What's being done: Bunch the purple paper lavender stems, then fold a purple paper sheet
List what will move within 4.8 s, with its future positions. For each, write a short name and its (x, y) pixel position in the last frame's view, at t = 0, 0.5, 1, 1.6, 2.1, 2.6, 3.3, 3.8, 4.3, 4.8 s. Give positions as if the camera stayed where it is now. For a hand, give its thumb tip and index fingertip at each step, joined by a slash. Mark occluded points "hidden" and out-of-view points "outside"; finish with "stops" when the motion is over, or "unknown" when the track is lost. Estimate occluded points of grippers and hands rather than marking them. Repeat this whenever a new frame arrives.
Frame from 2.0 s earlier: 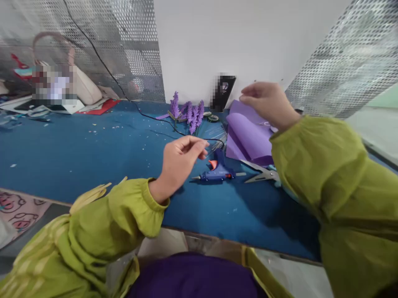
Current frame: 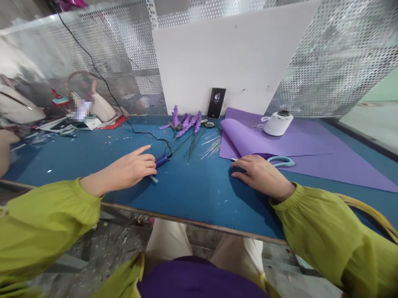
bunch of purple paper lavender stems: (187, 125) (187, 125) (187, 125) (186, 129) (188, 125) (186, 121) (244, 136) (224, 141) (230, 139) (216, 144)
right hand: (232, 172)/(231, 168) (231, 171)/(231, 168) (230, 172)/(229, 167) (231, 173)/(229, 169) (231, 173)/(229, 169) (231, 171)/(229, 169) (237, 161)/(241, 172) (230, 165)/(229, 172) (233, 161)/(233, 168) (223, 174)/(226, 181)

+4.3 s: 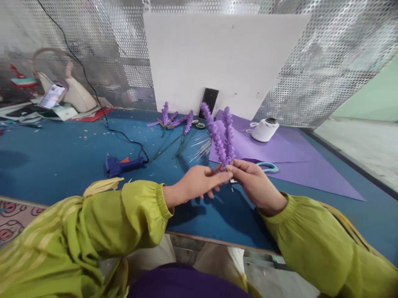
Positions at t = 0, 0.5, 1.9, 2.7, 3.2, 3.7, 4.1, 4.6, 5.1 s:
bunch of purple paper lavender stems: (222, 143) (207, 148) (229, 141) (220, 147) (209, 153) (200, 146) (195, 143) (195, 141) (195, 139)
left hand: (231, 173)/(223, 185) (211, 151)/(215, 152) (192, 128)/(188, 128) (222, 181)/(215, 181) (223, 193)/(213, 186) (218, 159)/(216, 156) (215, 163)/(212, 157) (213, 154)/(214, 150) (214, 164)/(216, 153)
right hand: (224, 167)/(223, 173) (212, 180)/(215, 187) (227, 166)/(223, 172) (217, 174)/(218, 181) (214, 182)/(220, 190) (211, 188)/(213, 194) (216, 188)/(208, 196) (214, 187)/(217, 192) (210, 190)/(210, 191)

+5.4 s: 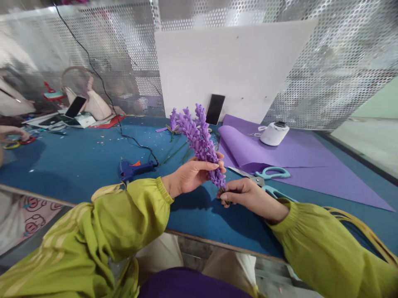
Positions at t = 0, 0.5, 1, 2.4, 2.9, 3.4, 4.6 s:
bunch of purple paper lavender stems: (201, 145) (219, 144) (217, 144) (207, 135) (218, 140) (237, 147) (232, 143)
left hand: (221, 166)/(222, 157) (231, 178)/(229, 180) (232, 181)/(231, 182) (220, 169)/(219, 171) (223, 169)/(222, 173) (225, 181)/(220, 186) (216, 176)/(212, 184)
right hand: (218, 197)/(219, 202) (224, 182)/(228, 189) (222, 184)/(225, 187) (224, 179)/(219, 173) (222, 185)/(219, 186) (237, 165)/(235, 168) (234, 170)/(231, 165)

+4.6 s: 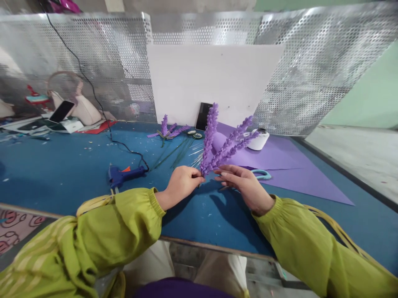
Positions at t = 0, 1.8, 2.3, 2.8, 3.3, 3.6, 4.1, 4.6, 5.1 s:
bunch of purple paper lavender stems: (219, 147) hidden (179, 132) (190, 91) (186, 134) (202, 135) (212, 134) (207, 135) (202, 136)
right hand: (220, 173)/(218, 169) (217, 178)/(216, 171) (216, 179)/(215, 172) (216, 178)/(215, 171) (216, 178)/(214, 171) (213, 170)/(209, 167) (196, 167)/(199, 171) (195, 170)/(201, 173) (197, 171)/(200, 170)

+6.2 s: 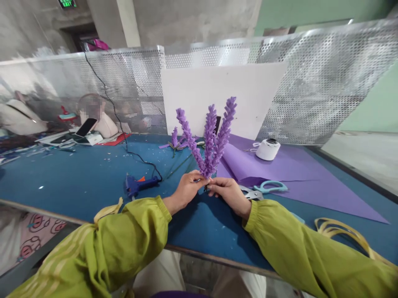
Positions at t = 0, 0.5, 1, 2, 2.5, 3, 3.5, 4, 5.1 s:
bunch of purple paper lavender stems: (209, 147) (195, 134) (190, 142) stops
purple paper sheet: (254, 166) (254, 166) (254, 166) (260, 169) (255, 169) (253, 168) (244, 165) (236, 164) (248, 197)
scissors with light blue handles: (257, 193) (257, 193) (257, 193) (284, 212) (377, 213) (332, 203) stops
white thread spool: (268, 149) (268, 149) (268, 149) (268, 149) (268, 149) (268, 149) (259, 140) hidden (243, 143)
left hand: (211, 181)/(211, 184) (199, 151)/(197, 150) (195, 143)/(189, 140) (238, 161)/(239, 162) (225, 165)/(228, 165) (223, 170)/(225, 169) (225, 173)/(226, 173) (226, 172)/(226, 169) (165, 193)/(167, 187)
right hand: (206, 186)/(204, 186) (221, 178)/(217, 174) (281, 192)/(274, 187) (296, 218)/(281, 204) (380, 221)/(376, 211) (294, 161)/(300, 154) (255, 138)/(263, 136) unknown

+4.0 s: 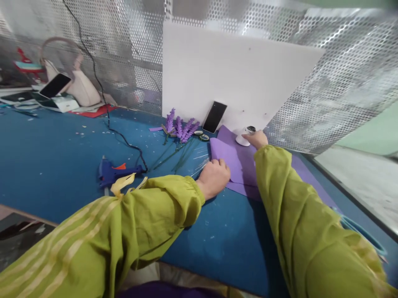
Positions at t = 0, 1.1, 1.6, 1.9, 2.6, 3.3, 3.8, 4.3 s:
blue hot glue gun: (114, 173) (114, 173) (125, 167) (115, 173) stops
purple paper sheet: (238, 164) (244, 201) (239, 204) (236, 210) (239, 214) (223, 241) (233, 209) (244, 174)
left hand: (223, 171)/(223, 167) (147, 193)/(151, 185) (122, 168)/(123, 167) (185, 256)/(188, 209) (194, 245)/(206, 228) (125, 257)/(150, 251) unknown

